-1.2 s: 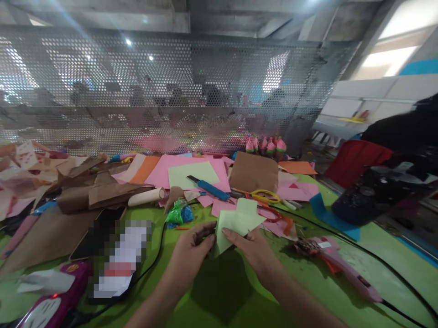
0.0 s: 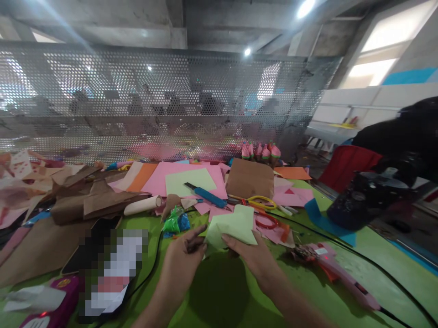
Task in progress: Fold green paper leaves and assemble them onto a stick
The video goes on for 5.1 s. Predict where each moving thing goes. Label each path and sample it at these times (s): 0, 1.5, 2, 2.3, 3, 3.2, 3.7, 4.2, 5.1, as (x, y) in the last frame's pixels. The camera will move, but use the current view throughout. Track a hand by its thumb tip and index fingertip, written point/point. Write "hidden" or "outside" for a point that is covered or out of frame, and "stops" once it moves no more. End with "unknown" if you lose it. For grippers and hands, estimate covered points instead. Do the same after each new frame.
light green folding paper: (227, 231) (231, 247) (230, 245) (231, 245) (228, 252) (224, 251) (226, 262) (228, 257) (221, 254)
left hand: (208, 245)/(209, 226) (205, 241)/(208, 237) (206, 238)/(208, 235) (204, 237)/(207, 237) (211, 246)/(215, 248) (209, 244)/(212, 250) (214, 250)/(219, 250) (204, 242)/(203, 251) (210, 245)/(215, 247)
right hand: (222, 233)/(225, 235) (233, 233)/(236, 235) (234, 231)/(236, 234) (234, 233)/(237, 234) (228, 239)/(232, 243) (226, 242)/(229, 241) (223, 245)/(226, 250) (228, 239)/(231, 242) (225, 241)/(230, 245)

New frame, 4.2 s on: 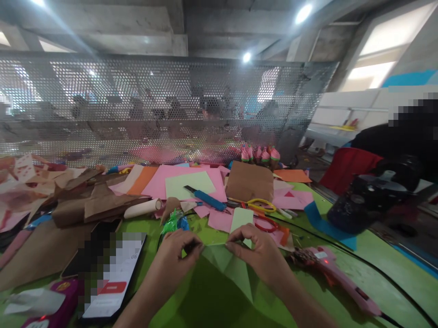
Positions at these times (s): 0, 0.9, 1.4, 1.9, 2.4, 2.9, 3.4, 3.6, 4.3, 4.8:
light green folding paper: (226, 261) (219, 257) (220, 266) (218, 259) (215, 245) (216, 256) (215, 260) (215, 258) stops
left hand: (202, 245)/(201, 254) (208, 249)/(213, 251) (208, 250)/(211, 256) (208, 243)/(207, 252) (199, 231)/(198, 244) (205, 235)/(205, 246) (204, 234)/(208, 232) (204, 233)/(207, 231) (202, 234)/(204, 227) (207, 238)/(212, 232)
right hand: (226, 242)/(229, 245) (223, 244)/(228, 249) (219, 248)/(218, 250) (218, 250)/(221, 243) (238, 229)/(227, 215) (243, 252)/(226, 244) (223, 252)/(208, 243) (219, 257)/(207, 238) (222, 268)/(207, 233) (217, 255)/(209, 238)

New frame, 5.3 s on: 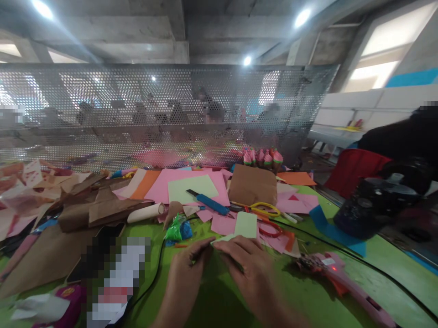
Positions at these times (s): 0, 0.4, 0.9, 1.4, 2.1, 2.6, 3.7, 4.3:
light green folding paper: (215, 255) (215, 258) (215, 260) (205, 252) (211, 254) (211, 259) (215, 269) (212, 260)
left hand: (209, 247)/(216, 240) (211, 255)/(221, 243) (214, 250)/(219, 246) (195, 234)/(195, 234) (199, 235)/(197, 237) (204, 239)/(201, 242) (209, 245)/(208, 251) (203, 239)/(201, 243)
right hand: (224, 253)/(212, 246) (224, 252)/(217, 250) (222, 255)/(217, 255) (228, 244)/(226, 231) (241, 235)/(229, 234) (228, 241)/(231, 255) (226, 250)/(232, 257) (233, 237)/(235, 250)

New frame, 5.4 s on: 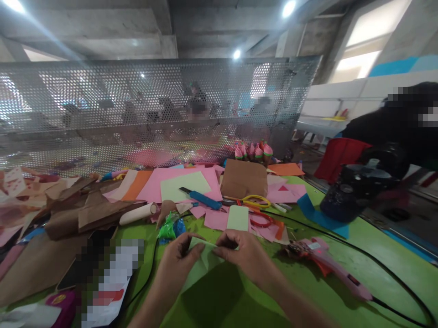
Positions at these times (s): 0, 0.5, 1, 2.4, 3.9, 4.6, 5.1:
light green folding paper: (201, 261) (205, 247) (202, 243) (207, 255) (207, 250) (203, 246) (210, 248)
left hand: (205, 243)/(203, 245) (208, 249)/(207, 246) (200, 244)/(200, 244) (207, 244)/(201, 258) (207, 247)/(198, 258) (202, 241)/(202, 248) (201, 241)/(200, 228)
right hand: (214, 249)/(217, 251) (217, 241)/(222, 245) (217, 246)/(219, 247) (215, 245)/(223, 250) (212, 245)/(223, 249) (214, 241)/(218, 238) (223, 238)/(222, 236)

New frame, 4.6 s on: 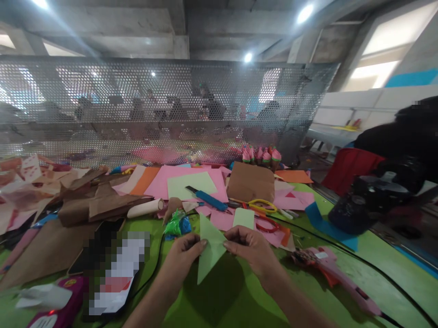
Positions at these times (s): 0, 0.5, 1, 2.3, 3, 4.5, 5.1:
light green folding paper: (209, 246) (216, 249) (207, 244) (219, 263) (217, 276) (213, 272) (204, 266)
left hand: (209, 240)/(208, 247) (208, 241)/(207, 228) (211, 241)/(211, 237) (211, 261)/(207, 269) (189, 222)/(207, 239) (207, 234)/(205, 245) (197, 229)/(200, 235)
right hand: (222, 241)/(225, 239) (230, 239)/(229, 237) (231, 236)/(223, 228) (227, 236)/(229, 239) (240, 244)/(240, 236) (257, 206)/(250, 205) (265, 210)/(253, 197)

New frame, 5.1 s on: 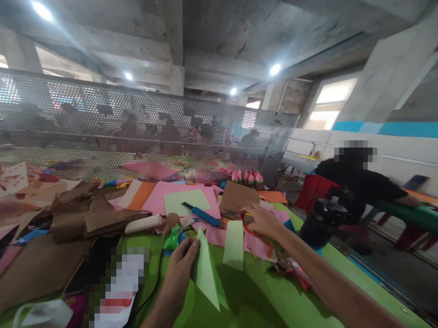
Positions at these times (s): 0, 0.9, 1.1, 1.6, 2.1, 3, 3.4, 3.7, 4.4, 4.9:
light green folding paper: (207, 273) (208, 273) (208, 272) (209, 275) (210, 276) (208, 274) (206, 269) (213, 254) (218, 255) (219, 260)
scissors with red and yellow handles: (248, 223) (228, 264) (225, 263) (224, 264) (226, 264) (241, 225) (245, 227) stops
left hand: (201, 240)/(201, 246) (202, 239)/(202, 246) (203, 239)/(202, 248) (205, 240)/(203, 251) (205, 240)/(203, 252) (204, 240)/(203, 251) (201, 242)/(203, 250) (199, 238)/(203, 244) (208, 248)/(205, 251) (201, 245)/(202, 244)
right hand: (251, 224)/(241, 213) (220, 272)/(215, 244) (217, 271)/(210, 244) (217, 271)/(208, 246) (220, 268)/(213, 249) (238, 222)/(238, 217) (209, 246)/(209, 252) (211, 249)/(211, 246) (218, 251)/(214, 243) (221, 251)/(219, 250)

